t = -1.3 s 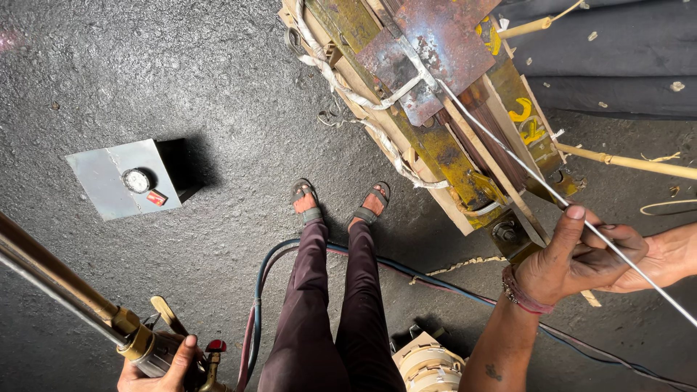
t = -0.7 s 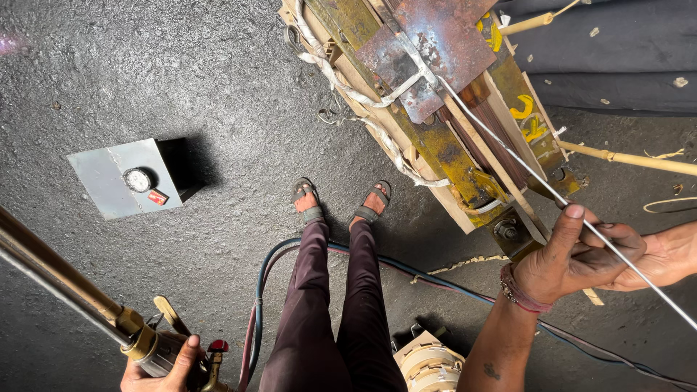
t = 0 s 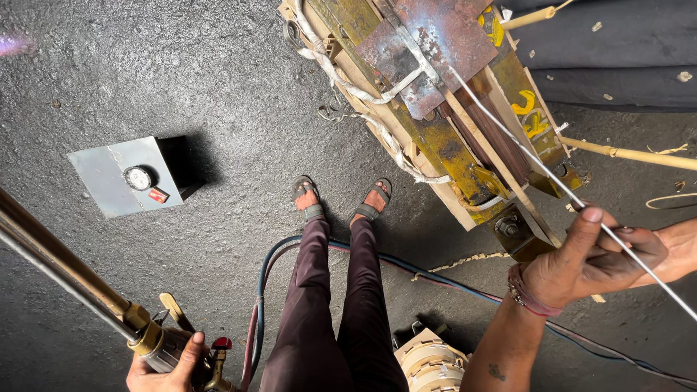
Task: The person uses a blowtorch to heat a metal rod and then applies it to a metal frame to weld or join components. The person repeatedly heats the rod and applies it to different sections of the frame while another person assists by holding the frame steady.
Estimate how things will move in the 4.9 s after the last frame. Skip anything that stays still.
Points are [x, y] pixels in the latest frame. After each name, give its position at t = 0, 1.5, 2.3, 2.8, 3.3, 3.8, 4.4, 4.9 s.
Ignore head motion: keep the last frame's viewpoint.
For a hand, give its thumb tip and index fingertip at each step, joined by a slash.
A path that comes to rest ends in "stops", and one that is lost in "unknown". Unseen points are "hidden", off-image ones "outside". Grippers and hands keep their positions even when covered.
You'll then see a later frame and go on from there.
brass gas blowtorch: [131, 327] [133, 326] [133, 324] [137, 320] [141, 319] [147, 320] [170, 310] [221, 306]
thin silver filler rod: [573, 197] [567, 203] [570, 210] [571, 215] [575, 219] [576, 216] [535, 193] [306, 170]
left hand: [197, 337]/[181, 333] [200, 337]/[183, 332] [201, 335]/[184, 331] [205, 333]/[188, 331] [207, 333]/[190, 329] [212, 334]/[197, 330] [230, 330]/[210, 325] [258, 338]/[244, 336]
right hand: [595, 211]/[617, 230] [589, 219]/[598, 234] [584, 218]/[593, 233] [582, 226]/[594, 233] [585, 228]/[593, 234] [586, 224]/[595, 237] [565, 226]/[592, 237] [307, 180]/[358, 175]

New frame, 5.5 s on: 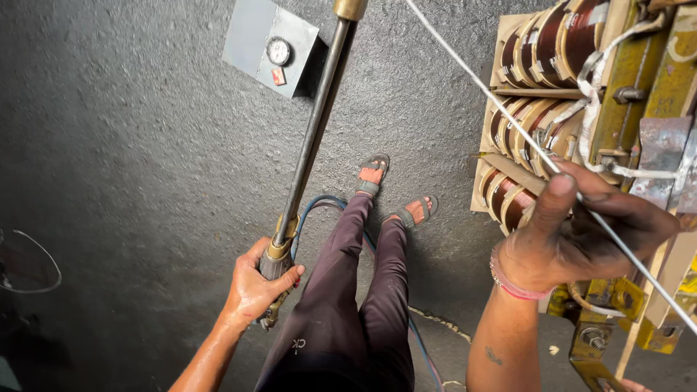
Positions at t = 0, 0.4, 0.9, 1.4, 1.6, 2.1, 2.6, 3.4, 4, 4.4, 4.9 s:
brass gas blowtorch: [288, 223] [234, 215] [211, 244] [202, 244] [206, 242] [210, 237] stops
thin silver filler rod: [550, 163] [509, 165] [377, 82] [381, 70] [383, 77] [386, 77] [394, 81] [398, 80] [401, 82] stops
left hand: [303, 268]/[288, 258] [266, 255]/[250, 234] [248, 261]/[232, 253] [240, 260]/[225, 261] [239, 258]/[226, 258] [242, 253]/[230, 251] [241, 250]/[229, 246] [241, 249]/[227, 248] stops
right hand: [567, 188]/[605, 205] [499, 154]/[516, 163] [371, 78]/[379, 81] [368, 68]/[377, 72] [371, 71]/[380, 76] [372, 71]/[381, 78] [377, 74]/[385, 81] [381, 73]/[389, 80] [385, 75]/[392, 80] [385, 75]/[393, 80] [392, 75]/[401, 80]

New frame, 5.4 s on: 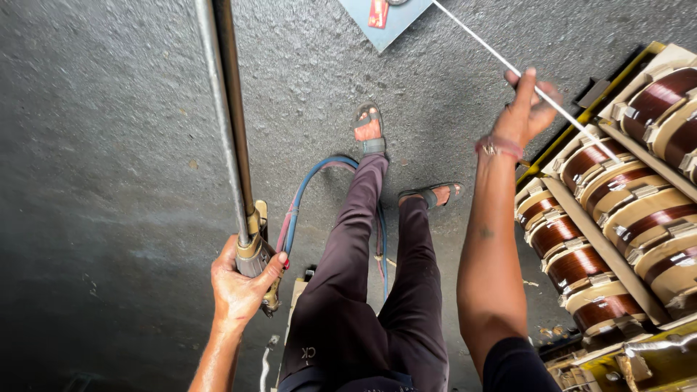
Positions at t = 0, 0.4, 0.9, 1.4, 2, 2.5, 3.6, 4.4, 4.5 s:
brass gas blowtorch: [246, 223] [227, 250] [240, 224] [254, 194] [303, 172] hidden [419, 220] [408, 251] [391, 251]
thin silver filler rod: [521, 76] [527, 208] [533, 304] [553, 325] [556, 350] outside outside outside outside
left hand: [285, 255]/[266, 250] [282, 267]/[260, 250] [354, 239]/[339, 219] [341, 229]/[323, 207] [327, 225]/[311, 194] [348, 174]/[334, 148] [395, 242]/[386, 233] [401, 272]/[387, 258] [394, 267]/[383, 259]
right hand: [534, 72]/[540, 80] [554, 226]/[550, 242] [545, 321]/[543, 324] [555, 333]/[556, 339] [552, 349]/[557, 356] outside outside outside outside

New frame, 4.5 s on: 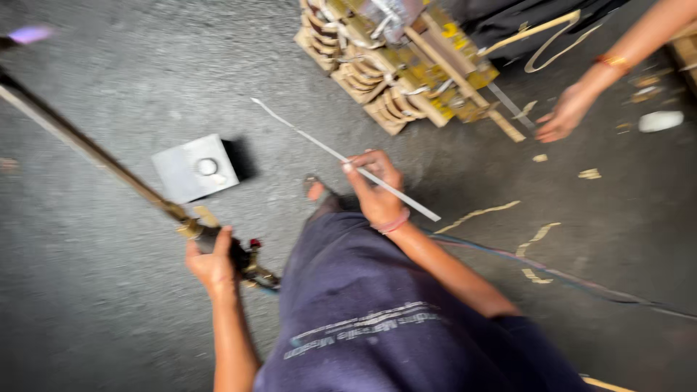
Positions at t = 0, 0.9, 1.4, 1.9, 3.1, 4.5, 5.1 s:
brass gas blowtorch: [174, 211] [184, 203] [193, 202] [193, 210] [160, 186] [156, 183] [148, 193]
thin silver filler rod: [346, 162] [306, 169] [241, 217] [223, 224] [192, 203] [145, 177] [144, 192]
left hand: [228, 226]/[212, 226] [233, 222]/[218, 221] [232, 229]/[205, 220] [230, 239]/[205, 222] [214, 212]/[199, 203] [215, 211]/[196, 206] [212, 214]/[189, 207]
right hand: [346, 165]/[353, 162] [307, 174]/[315, 172] [254, 225]/[257, 221] [240, 228]/[246, 223] [276, 205]/[276, 203] [403, 150]/[416, 159] [453, 138]/[459, 144]

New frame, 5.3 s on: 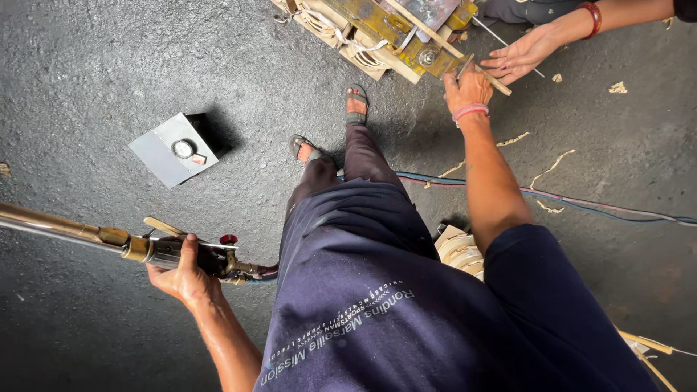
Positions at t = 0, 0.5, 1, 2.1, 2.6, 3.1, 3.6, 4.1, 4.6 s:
brass gas blowtorch: [113, 241] [119, 239] [118, 241] [126, 242] [126, 244] [132, 260] [125, 247] [137, 224] [145, 239]
thin silver filler rod: [109, 240] [115, 236] [115, 235] [118, 241] [112, 233] [121, 242] [121, 233] [133, 220] [138, 237]
red-handled pliers: hidden hidden hidden hidden hidden hidden outside [444, 123] [462, 59]
left hand: [191, 239]/[163, 238] [196, 238]/[172, 239] [197, 237]/[170, 237] [201, 237]/[178, 239] [195, 236]/[175, 238] [196, 243]/[178, 246] [195, 237]/[174, 240] [204, 230]/[182, 229] [211, 239]/[189, 242]
right hand: [450, 69]/[461, 72] [447, 69]/[465, 71] [441, 70]/[467, 68] [424, 82]/[453, 85] unknown

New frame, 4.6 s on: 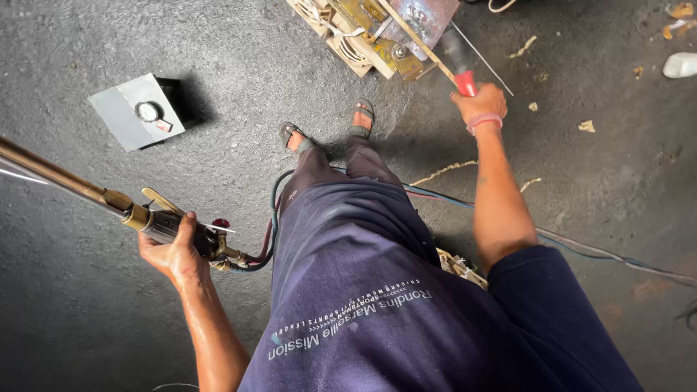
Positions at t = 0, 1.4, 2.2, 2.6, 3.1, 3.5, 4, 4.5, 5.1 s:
brass gas blowtorch: [117, 204] [133, 198] [125, 187] [126, 186] [115, 185] [121, 186] [129, 200] [144, 203] [149, 196]
thin silver filler rod: [109, 200] [115, 192] [126, 184] [126, 182] [117, 179] [121, 182] [139, 200] [138, 201] [130, 196]
red-handled pliers: [464, 78] [390, 91] [437, 75] [432, 82] [414, 120] [398, 147] [405, 138] [409, 50] [435, 52]
left hand: [190, 214]/[166, 213] [199, 209]/[180, 210] [197, 205]/[174, 201] [198, 205]/[177, 202] [194, 203]/[171, 200] [198, 204]/[177, 203] [204, 212]/[186, 213] [209, 215]/[191, 219] [211, 211]/[193, 212]
right hand: [450, 97]/[466, 96] [372, 121]/[370, 115] [419, 84]/[415, 88] [423, 89]/[416, 100] [401, 137]/[396, 146] [396, 163]/[404, 164] [404, 158]/[418, 156] [406, 52]/[396, 57] [429, 75]/[435, 80]

